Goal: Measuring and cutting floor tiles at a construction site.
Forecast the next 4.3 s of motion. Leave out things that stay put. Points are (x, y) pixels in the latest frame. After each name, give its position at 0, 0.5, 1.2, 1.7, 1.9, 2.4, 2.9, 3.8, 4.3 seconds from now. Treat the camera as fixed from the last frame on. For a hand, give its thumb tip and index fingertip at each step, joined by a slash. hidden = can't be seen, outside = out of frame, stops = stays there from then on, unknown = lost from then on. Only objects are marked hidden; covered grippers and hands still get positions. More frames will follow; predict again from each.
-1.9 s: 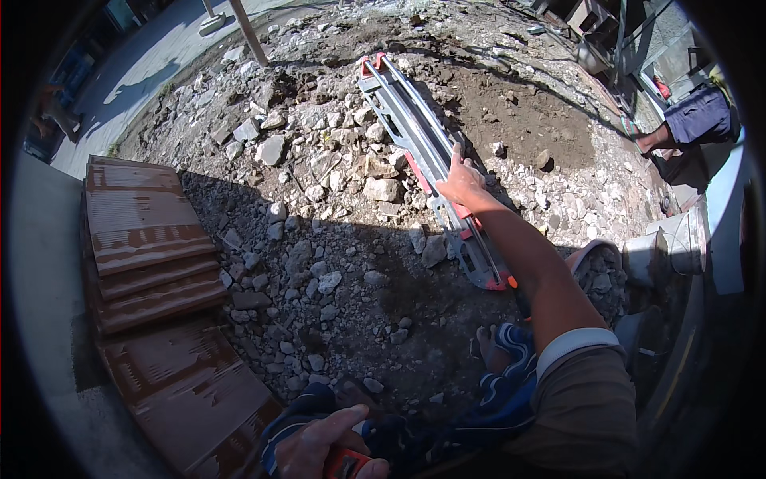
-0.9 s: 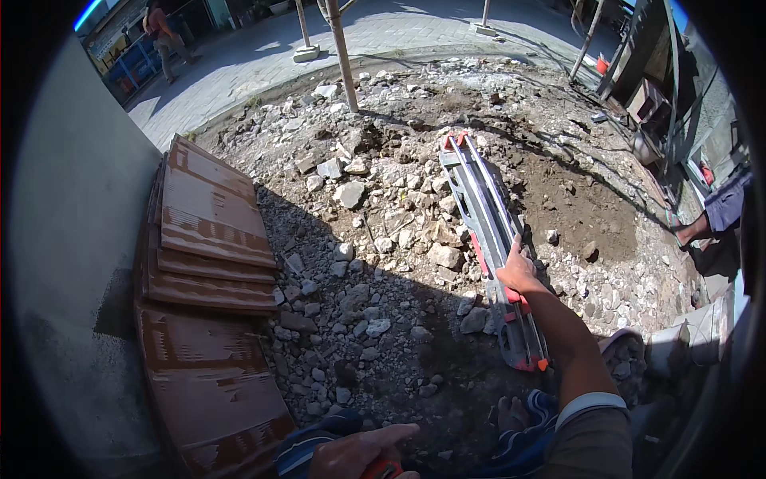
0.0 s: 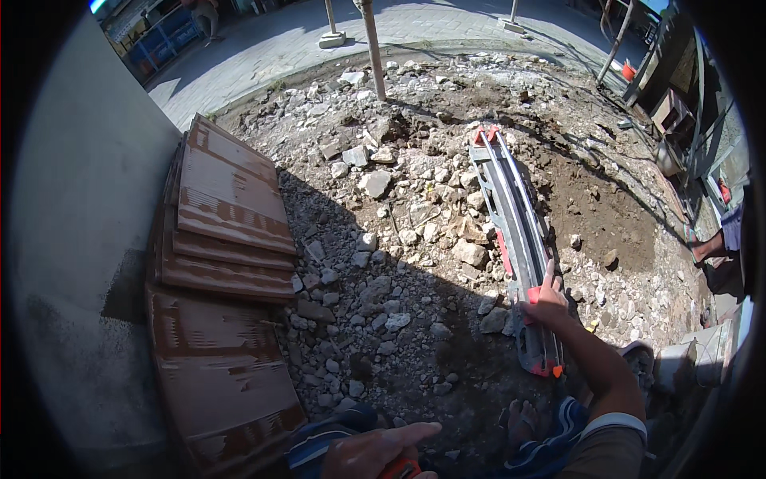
manual tile cutter with red fittings: (518, 245) (516, 243) (518, 239) (516, 227) stops
red tape measure: (400, 468) (412, 463) (419, 475) (392, 429) (312, 393) (439, 302) (580, 287) (574, 283) hidden
grey square floor tile with brown back: (233, 186) (233, 186) (233, 186) (233, 186) (233, 186) (233, 186) (227, 186) (234, 177) (278, 191)
left hand: (428, 473)/(430, 422) (446, 471)/(452, 420) outside/(445, 447) (385, 439)/(388, 395) (315, 391)/(318, 360) (347, 316)/(322, 296) (202, 243)/(167, 229) (221, 174)/(206, 180) (283, 261)/(274, 251)
right hand: (522, 307)/(558, 260) (526, 304)/(553, 255) (525, 299)/(553, 254) (412, 343)/(417, 303) (431, 387)/(427, 350) (443, 307)/(438, 302) (578, 287)/(584, 289) (567, 281)/(576, 278) (543, 228)/(551, 217)

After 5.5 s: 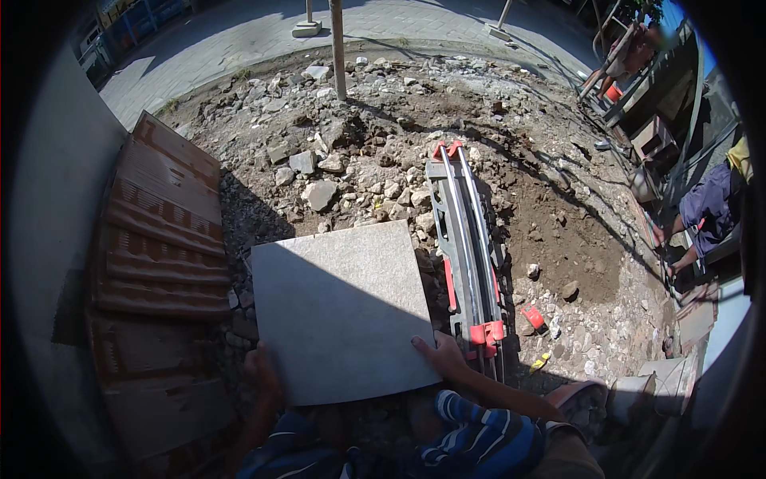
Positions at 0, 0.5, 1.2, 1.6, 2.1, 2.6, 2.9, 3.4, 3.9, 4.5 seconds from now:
red tape measure: (535, 319) (535, 319) (535, 319) (535, 319) (535, 319) (526, 308) (513, 279) (291, 317) (226, 298) (229, 287)
grey square floor tile with brown back: (345, 311) (356, 329) (334, 323) stops
brown angular rock: (415, 259) (415, 259) (415, 259) (384, 269) (354, 194) stops
left hand: (257, 347)/(268, 354) (279, 350)/(283, 362) (266, 351)/(269, 361) (269, 348)/(268, 351) (272, 347)/(270, 347) (257, 325)/(241, 319) (353, 322)/(348, 312) (318, 322)/(301, 286) (250, 282)/(235, 289) (251, 270)/(238, 282)
right hand: (414, 341)/(424, 343) (423, 359)/(431, 362) (437, 350)/(438, 333) (381, 288)/(392, 256) (397, 205)/(419, 188) (524, 313)/(531, 303) (516, 277)/(519, 256) (308, 304)/(313, 306) (379, 243)/(382, 248) (375, 247)/(381, 242)

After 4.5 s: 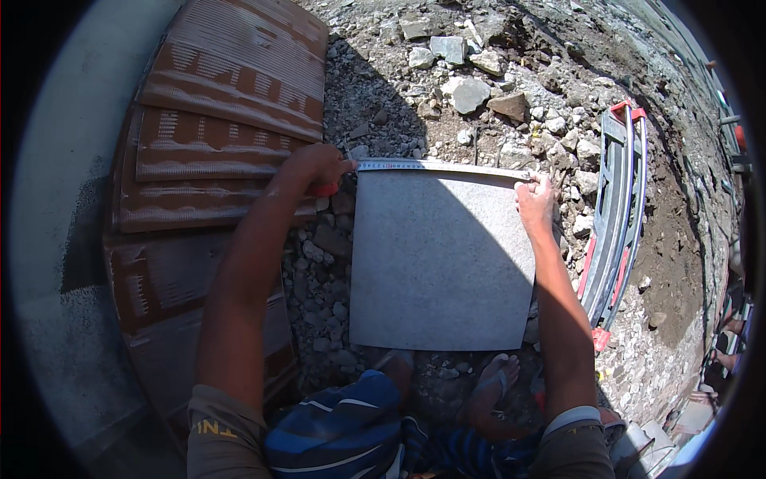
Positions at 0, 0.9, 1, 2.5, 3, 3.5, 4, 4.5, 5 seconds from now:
red tape measure: (324, 187) (331, 177) (330, 177) (328, 169) (325, 168) (326, 167) (322, 170) (335, 166) (310, 269)
left hand: (356, 164)/(333, 174) (355, 161)/(342, 168) (354, 161)/(342, 167) (355, 163)/(357, 164) (351, 164)/(353, 166) (350, 164)/(353, 165) (340, 163)/(344, 164) (347, 159)/(348, 165) (330, 254)/(332, 255)
right hand: (520, 182)/(525, 178) (526, 186)/(528, 178) (525, 186)/(528, 177) (527, 187)/(527, 179) (527, 189)/(526, 181) (526, 190)/(523, 180) (519, 183)/(517, 175) (522, 193)/(520, 187) (526, 290)/(531, 276)

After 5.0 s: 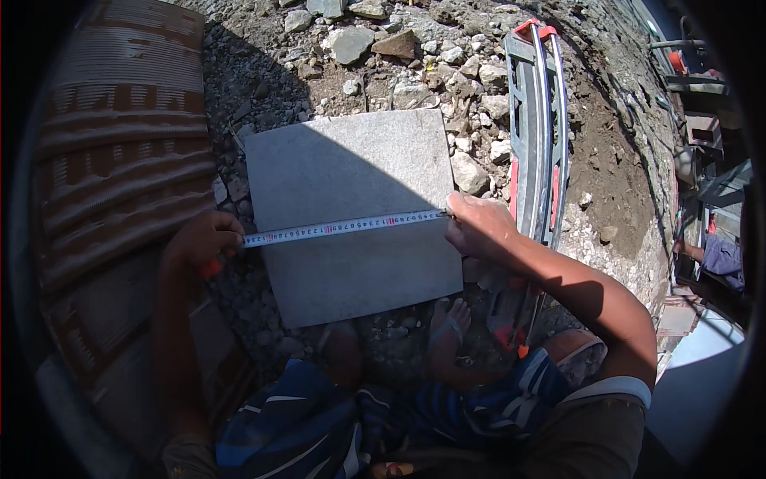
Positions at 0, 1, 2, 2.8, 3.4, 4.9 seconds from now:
red tape measure: (213, 263) (263, 345) (262, 340) (255, 347) (259, 343) (221, 281)
left hand: (239, 241)/(243, 241) (278, 321)/(279, 318) (280, 319)/(282, 318) (272, 322)/(273, 322) (275, 321)/(277, 319) (229, 288)/(212, 259)
right hand: (453, 228)/(456, 212) (451, 301)/(452, 294) (453, 302)/(455, 300) (446, 310)/(450, 311) (450, 302)/(452, 300) (529, 343)/(538, 338)

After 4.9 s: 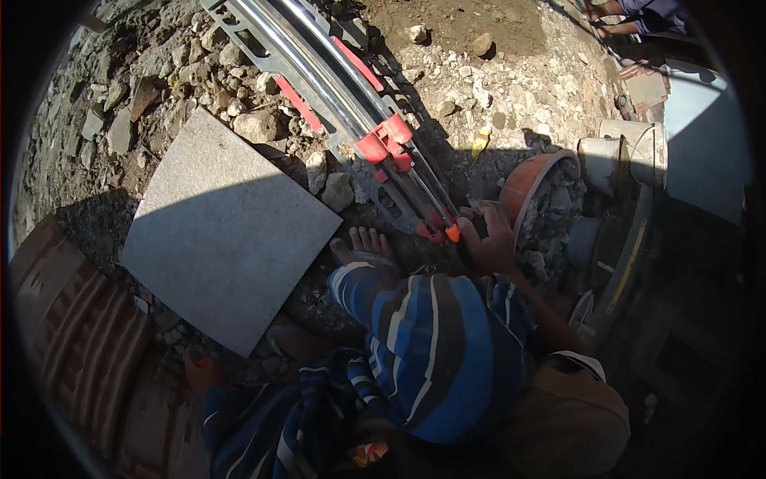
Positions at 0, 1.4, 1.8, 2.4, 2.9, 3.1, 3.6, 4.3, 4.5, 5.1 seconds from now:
grey square floor tile with brown back: (227, 230) (217, 228) (203, 194) (225, 139) (244, 123) (243, 126) (241, 116) (241, 107) stops
left hand: (211, 358)/(189, 347) (182, 306)/(191, 302) (161, 287)/(168, 281) (171, 208)/(180, 214) (182, 189)/(186, 192) (184, 191)/(189, 197) (186, 185)/(186, 190) (179, 176)/(182, 182) stops
right hand: (458, 218)/(466, 205) (312, 241)/(320, 253) (309, 214)/(327, 224) (322, 182)/(328, 191) (426, 96)/(421, 88) (399, 117)/(395, 104) (393, 125)/(385, 106) (385, 114)/(384, 99) stops

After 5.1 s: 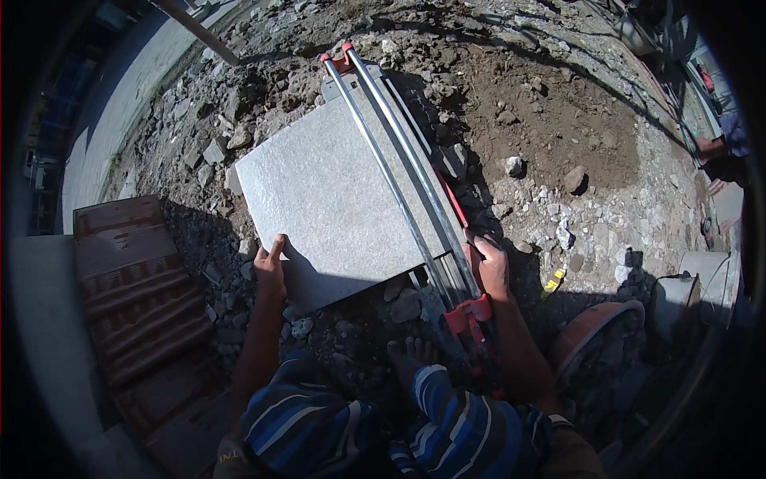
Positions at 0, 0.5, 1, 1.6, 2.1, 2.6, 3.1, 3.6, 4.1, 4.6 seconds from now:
manual tile cutter with red fittings: (414, 194) (414, 194) (414, 194) (414, 194) (414, 194) (414, 194) (417, 200) (432, 208) (426, 213) (426, 213)
left hand: (278, 236)/(281, 247) (278, 238)/(280, 241) (276, 240)/(279, 245) (275, 241)/(278, 226) (277, 240)/(273, 227) (282, 242)/(280, 231) (281, 243)/(279, 230) (284, 236)/(279, 229) (297, 239)/(289, 233) (299, 242)/(292, 234)
right hand: (467, 246)/(467, 231) (464, 246)/(466, 231) (463, 247)/(465, 233) (464, 242)/(467, 229) (462, 241)/(465, 228) (465, 245)/(470, 228) (503, 390)/(512, 374) (493, 370)/(495, 355) (489, 344)/(491, 324) (489, 343)/(493, 323)

